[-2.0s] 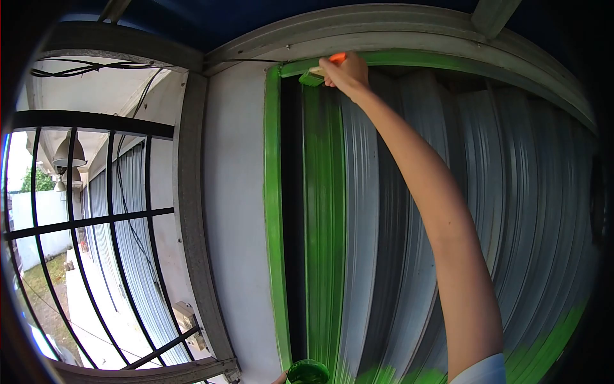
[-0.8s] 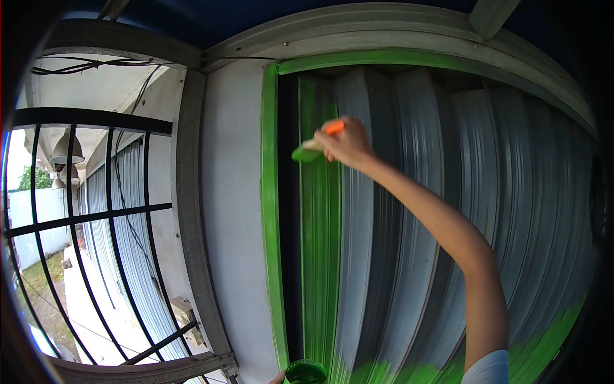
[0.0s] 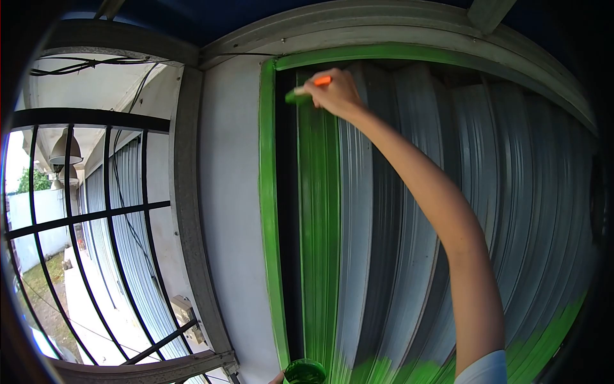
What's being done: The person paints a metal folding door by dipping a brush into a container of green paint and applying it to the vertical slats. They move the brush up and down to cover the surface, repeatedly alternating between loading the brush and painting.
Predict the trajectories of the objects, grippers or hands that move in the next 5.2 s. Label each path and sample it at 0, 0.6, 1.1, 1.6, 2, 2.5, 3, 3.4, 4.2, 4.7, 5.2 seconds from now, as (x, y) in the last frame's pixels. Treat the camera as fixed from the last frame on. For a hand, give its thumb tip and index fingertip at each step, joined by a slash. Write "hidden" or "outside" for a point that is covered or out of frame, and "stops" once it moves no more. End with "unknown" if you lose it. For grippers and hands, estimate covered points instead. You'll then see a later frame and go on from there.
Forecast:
paintbrush with orange handle: (304, 89) (303, 99) (304, 132) (299, 141) (299, 99) (302, 79) (299, 103) (304, 106) (306, 94) (312, 110) (312, 160)
green cut plastic bottle of paint: (304, 373) (305, 373) (293, 334) (284, 256) (290, 231) (288, 227) (286, 222) (281, 230) (286, 233) (281, 237) (272, 241)
left hand: outside/(301, 371) outside/(301, 370) (303, 354)/(289, 325) (297, 264)/(281, 239) (302, 231)/(286, 212) unknown
right hand: (302, 87)/(307, 95) (302, 91)/(309, 102) (302, 123)/(315, 133) (294, 131)/(306, 136) (296, 96)/(305, 99) (301, 79)/(310, 86) (295, 92)/(309, 103) (305, 105)/(312, 107) (304, 95)/(314, 96) (310, 102)/(318, 113) (313, 153)/(321, 162)

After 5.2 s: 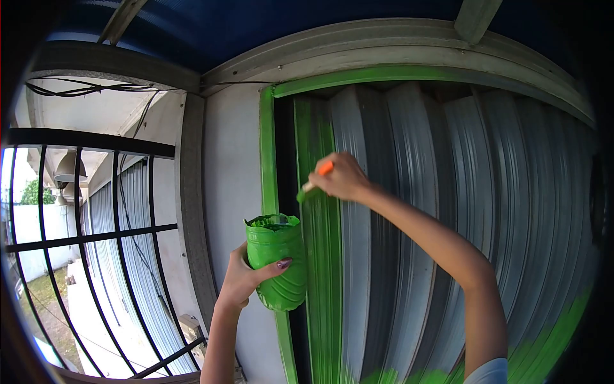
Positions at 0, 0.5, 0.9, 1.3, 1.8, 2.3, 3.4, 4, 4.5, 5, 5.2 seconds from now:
paintbrush with orange handle: (311, 184) (307, 222) (310, 181) (312, 221) (311, 285) (313, 268) (312, 219) (320, 216) (338, 118) (319, 101) (319, 104)
green cut plastic bottle of paint: (276, 262) (280, 268) (283, 274) (278, 276) (267, 286) (269, 296) (275, 295) (278, 298) (280, 283) stops
left hand: (288, 263)/(274, 243) (291, 271)/(277, 252) (293, 276)/(278, 256) (289, 279)/(275, 258) (276, 289)/(265, 266) (280, 301)/(267, 276) (285, 299)/(271, 277) (287, 304)/(273, 281) (289, 288)/(276, 267) stops
right hand: (312, 178)/(320, 186) (309, 218)/(319, 223) (308, 188)/(317, 190) (310, 219)/(319, 225) (314, 288)/(325, 287) (319, 282)/(321, 274) (316, 237)/(319, 230) (321, 233)/(322, 228) (342, 115)/(339, 119) (320, 100)/(323, 103) (321, 101)/(323, 104)

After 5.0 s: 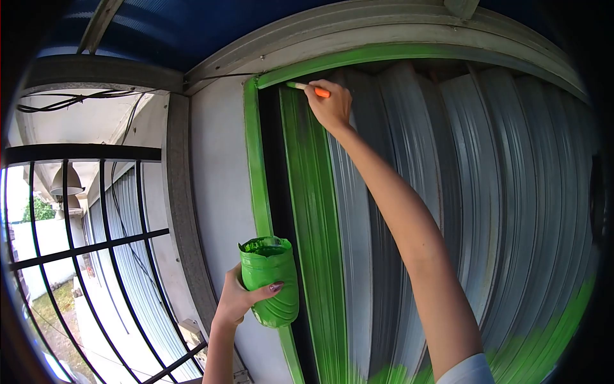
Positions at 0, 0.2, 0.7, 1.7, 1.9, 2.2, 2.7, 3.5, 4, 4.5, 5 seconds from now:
paintbrush with orange handle: (304, 87) (304, 91) (300, 91) (317, 101) (317, 84) (311, 150) (351, 298) outside outside outside outside
green cut plastic bottle of paint: (270, 281) (272, 283) (269, 285) (278, 285) (273, 287) (283, 295) (318, 363) outside outside outside outside
left hand: (282, 286)/(269, 263) (282, 288)/(270, 267) (279, 290)/(268, 267) (289, 292)/(277, 269) (284, 292)/(272, 270) (295, 302)/(282, 279) (334, 379)/(314, 349) outside outside outside outside
right hand: (305, 86)/(309, 90) (306, 87)/(308, 91) (304, 86)/(305, 90) (321, 81)/(325, 95) (322, 79)/(322, 84) (316, 150)/(315, 151) (358, 299)/(356, 293) outside outside outside (394, 373)/(386, 380)

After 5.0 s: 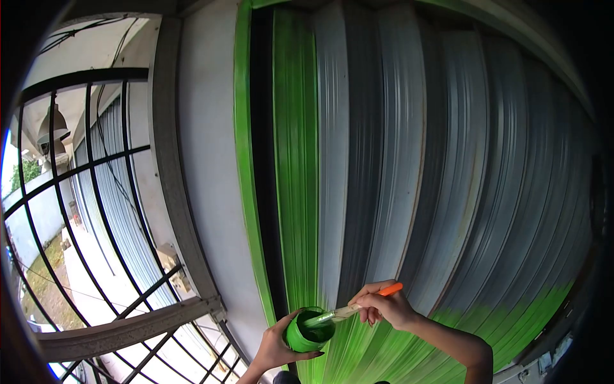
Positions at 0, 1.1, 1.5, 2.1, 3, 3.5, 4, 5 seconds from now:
paintbrush with orange handle: (346, 312) (309, 8) (305, 13) (302, 10) (308, 13) (291, 9) (314, 13) (316, 19)
green cut plastic bottle of paint: (310, 330) (268, 181) (266, 182) (269, 181) (275, 188) (277, 187) (279, 189) (281, 192)
left hand: (320, 353)/(301, 311) (281, 187)/(269, 168) (278, 190)/(268, 169) (281, 190)/(271, 166) (287, 198)/(275, 172) (290, 197)/(278, 171) unknown
right hand: (359, 301)/(350, 308) (315, 6)/(314, 7) (310, 7)/(311, 11) (308, 6)/(308, 10) (311, 9)/(314, 12) (295, 6)/(298, 10) (318, 4)/(322, 11) (317, 5)/(323, 15)

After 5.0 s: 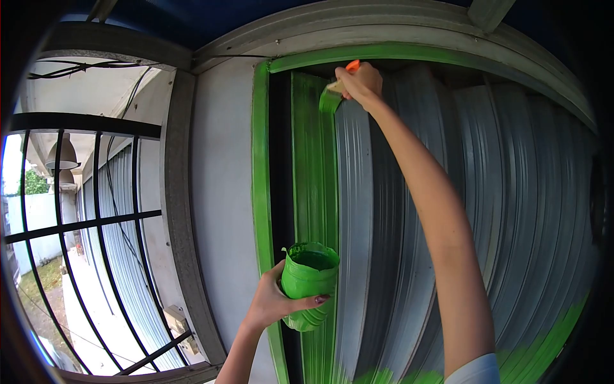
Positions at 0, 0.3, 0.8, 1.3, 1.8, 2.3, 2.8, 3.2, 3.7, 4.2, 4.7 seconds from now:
paintbrush with orange handle: (337, 87) (335, 87) (336, 86) (332, 123) (328, 70) (327, 113) (323, 107) (324, 205) (326, 352) outside outside
green cut plastic bottle of paint: (309, 285) (303, 286) (306, 286) (303, 290) (309, 287) (304, 214) (302, 228) (302, 279) (308, 383) outside outside
left hand: (324, 300)/(309, 266) (318, 301)/(303, 267) (322, 303)/(306, 266) (320, 307)/(303, 270) (326, 302)/(308, 265) (323, 214)/(301, 192) (322, 230)/(301, 205) (321, 288)/(300, 258) outside/(303, 371) outside outside
right hand: (337, 71)/(343, 82) (338, 78)/(341, 89) (339, 71)/(346, 85) (333, 112)/(337, 124) (332, 63)/(334, 71) (330, 99)/(336, 111) (323, 103)/(326, 109) (329, 208)/(330, 209) (322, 364)/(321, 357) outside outside

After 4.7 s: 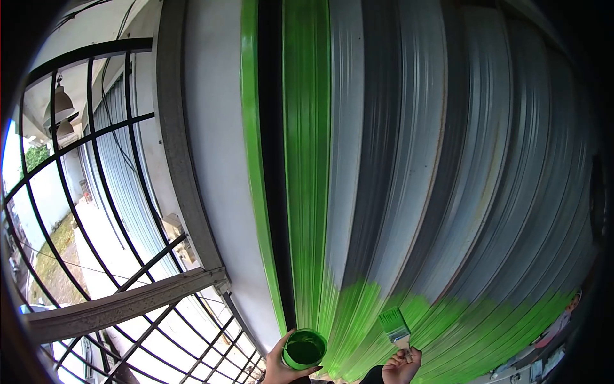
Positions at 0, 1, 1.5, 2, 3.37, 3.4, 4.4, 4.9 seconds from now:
paintbrush with orange handle: (401, 340) (384, 336) (383, 336) (382, 335) (384, 350) (378, 352) (309, 352) (302, 351)
green cut plastic bottle of paint: (304, 350) (304, 342) (303, 342) (302, 342) (300, 345) (298, 345) (289, 346) (294, 351)
right hand: (411, 347)/(405, 348) (398, 346)/(393, 350) unknown

